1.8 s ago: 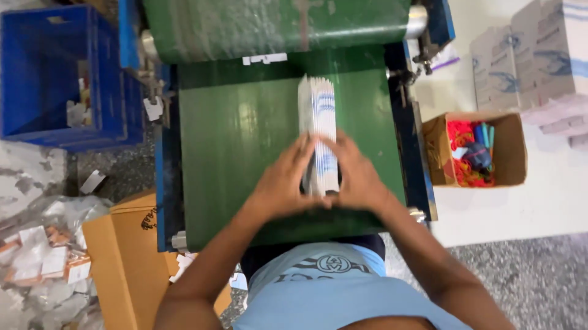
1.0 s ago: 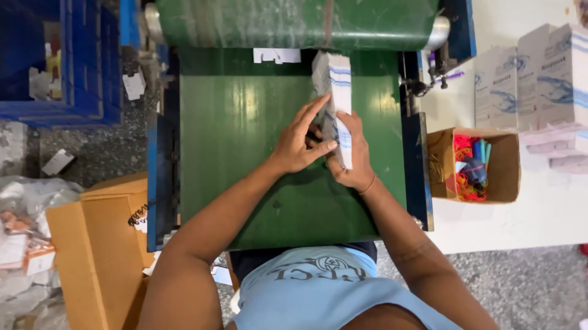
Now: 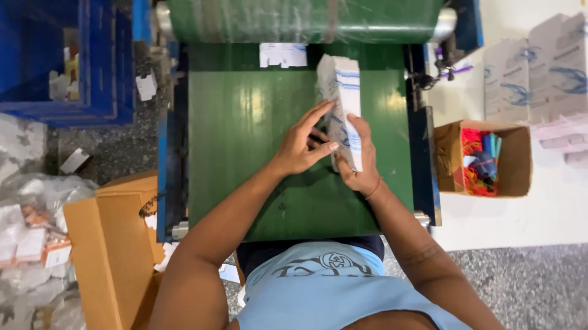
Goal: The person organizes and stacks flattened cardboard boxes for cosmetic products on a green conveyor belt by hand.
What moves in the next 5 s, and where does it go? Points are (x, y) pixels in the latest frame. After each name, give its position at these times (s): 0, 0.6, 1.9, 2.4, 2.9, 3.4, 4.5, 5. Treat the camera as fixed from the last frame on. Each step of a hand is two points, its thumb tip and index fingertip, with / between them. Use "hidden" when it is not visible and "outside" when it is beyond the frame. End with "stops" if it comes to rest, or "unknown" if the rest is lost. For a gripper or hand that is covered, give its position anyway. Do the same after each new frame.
stack of flattened white-and-blue cartons: (341, 112) (338, 113) (330, 136) (330, 131) (293, 150) (305, 156) (365, 157) (368, 160)
single flattened Kojent carton: hidden hidden (361, 139) (365, 139) (409, 174) (394, 168) hidden hidden
left hand: (336, 149)/(331, 104) (332, 149)/(328, 106) (333, 156)/(326, 132) (330, 146)/(325, 131) (283, 153)/(279, 140) (295, 161)/(290, 150) (323, 154)/(326, 141) (270, 50)/(272, 57)
right hand: (342, 155)/(353, 116) (339, 156)/(349, 119) (362, 160)/(365, 164) (356, 160)/(361, 153) (422, 187)/(380, 152) (391, 174)/(377, 153) (370, 177)/(392, 133) (371, 178)/(389, 135)

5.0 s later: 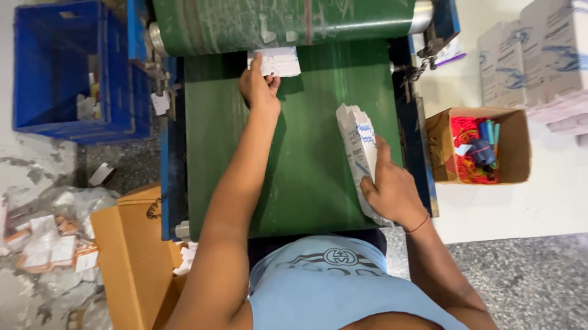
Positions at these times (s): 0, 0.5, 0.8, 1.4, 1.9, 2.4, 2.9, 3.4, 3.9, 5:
stack of flattened white-and-blue cartons: (362, 160) (352, 155) (313, 137) (318, 116) (319, 112) (323, 115) (321, 120) (321, 125) (326, 135) (329, 140)
small bunch of flattened cartons: (276, 62) (248, 104) hidden hidden hidden hidden hidden hidden hidden hidden
left hand: (258, 54)/(262, 60) (233, 127)/(226, 123) (320, 199)/(303, 146) (321, 169)/(309, 107) (331, 170)/(305, 102) (329, 170)/(310, 102) (327, 177)/(310, 108) (331, 185)/(311, 112) (331, 193)/(318, 125) (337, 199)/(320, 132)
right hand: (366, 179)/(382, 133) (362, 172)/(373, 127) (306, 177)/(332, 115) (315, 178)/(324, 108) (311, 173)/(322, 104) (313, 172)/(327, 107) (311, 178)/(327, 112) (318, 182)/(330, 118) (320, 190)/(333, 126) (323, 196)/(340, 136)

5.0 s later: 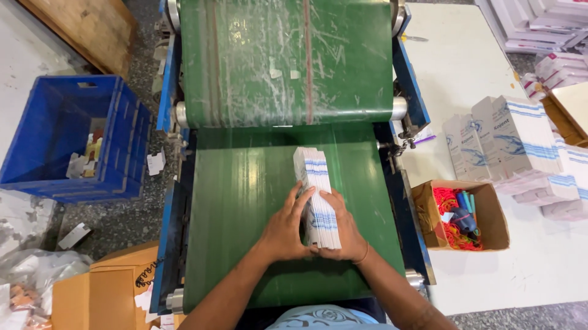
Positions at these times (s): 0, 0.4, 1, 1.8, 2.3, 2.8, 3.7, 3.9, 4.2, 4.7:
stack of flattened white-and-blue cartons: (317, 196) (319, 199) (320, 200) (310, 176) (309, 168) (311, 165) (316, 166) (316, 167) stops
left hand: (323, 251)/(309, 188) (323, 254)/(310, 191) (324, 255)/(313, 192) (320, 220)/(305, 160) (313, 220)/(304, 156) (323, 225)/(304, 167) (315, 225)/(309, 171) stops
right hand: (311, 248)/(327, 193) (310, 250)/(326, 195) (312, 249)/(327, 197) (312, 232)/(317, 169) (310, 184)/(306, 148) (308, 177)/(304, 145) (313, 180)/(309, 156) (313, 182)/(309, 157) (313, 182)/(310, 158) (315, 185)/(312, 161)

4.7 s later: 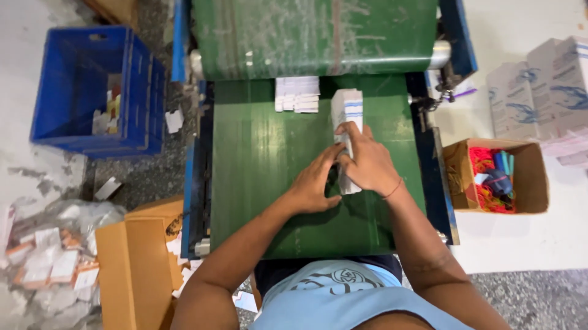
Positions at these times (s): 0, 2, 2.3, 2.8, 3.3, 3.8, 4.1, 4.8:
stack of flattened white-and-blue cartons: (348, 139) (338, 155) (344, 141) (341, 143) (340, 145) (343, 148) stops
small bunch of flattened cartons: (297, 94) (297, 94) (297, 94) (288, 106) (288, 107) (296, 108) (271, 143) hidden
left hand: (339, 199)/(339, 145) (202, 43)/(208, 58) (294, 120)/(249, 101) (305, 133)/(264, 105) (307, 139)/(257, 91) (284, 91)/(265, 79) (258, 141)/(248, 115) (345, 205)/(338, 138)
right hand: (342, 158)/(339, 131) (334, 172)/(330, 147) (339, 156)/(337, 131) (338, 158)/(333, 133) (337, 161)/(331, 134) (340, 163)/(334, 136) (340, 162)/(334, 135) (347, 205)/(352, 136)

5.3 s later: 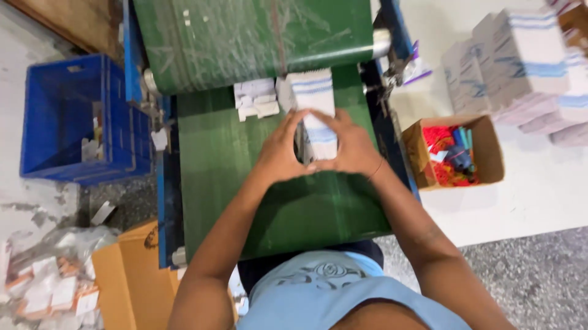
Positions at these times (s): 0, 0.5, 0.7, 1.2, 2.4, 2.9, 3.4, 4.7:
stack of flattened white-and-blue cartons: (312, 117) (319, 121) (322, 120) (319, 123) (315, 125) (316, 127) (298, 135) (294, 143)
small bunch of flattened cartons: (256, 98) (256, 98) (256, 98) (260, 96) (268, 103) (266, 161) hidden hidden
left hand: (318, 171)/(304, 115) (301, 148)/(288, 112) (266, 114)/(250, 96) (279, 115)/(244, 103) (262, 93)/(258, 91) (265, 187)/(244, 149) (313, 201)/(292, 138) (312, 149)/(279, 102)
right hand: (310, 175)/(315, 114) (315, 141)/(320, 90) (322, 142)/(323, 94) (319, 143)/(320, 94) (315, 146)/(314, 98) (314, 149)/(319, 100) (304, 174)/(303, 125) (324, 140)/(329, 103)

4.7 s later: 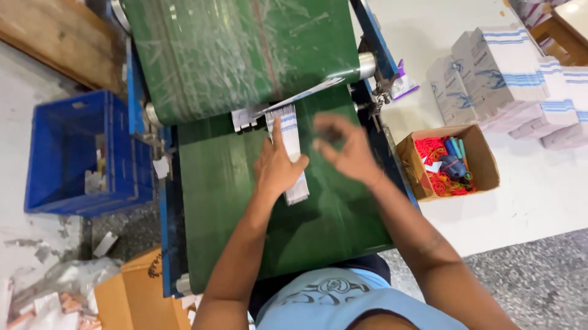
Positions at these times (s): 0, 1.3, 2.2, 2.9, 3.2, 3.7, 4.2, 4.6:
stack of flattened white-and-blue cartons: (288, 153) (303, 139) (313, 144) (317, 149) (318, 152) (316, 160) (319, 158) (313, 162)
left hand: (305, 159)/(273, 116) (315, 194)/(296, 131) (332, 204)/(296, 138) (324, 195)/(304, 143) (325, 197)/(305, 146) (321, 203)/(302, 155) stops
right hand: (315, 149)/(319, 115) (314, 191)/(307, 136) (312, 160)/(330, 112) (319, 164)/(333, 117) (319, 166)/(334, 120) (319, 179)/(338, 130) (319, 181)/(336, 132) (316, 180)/(331, 131)

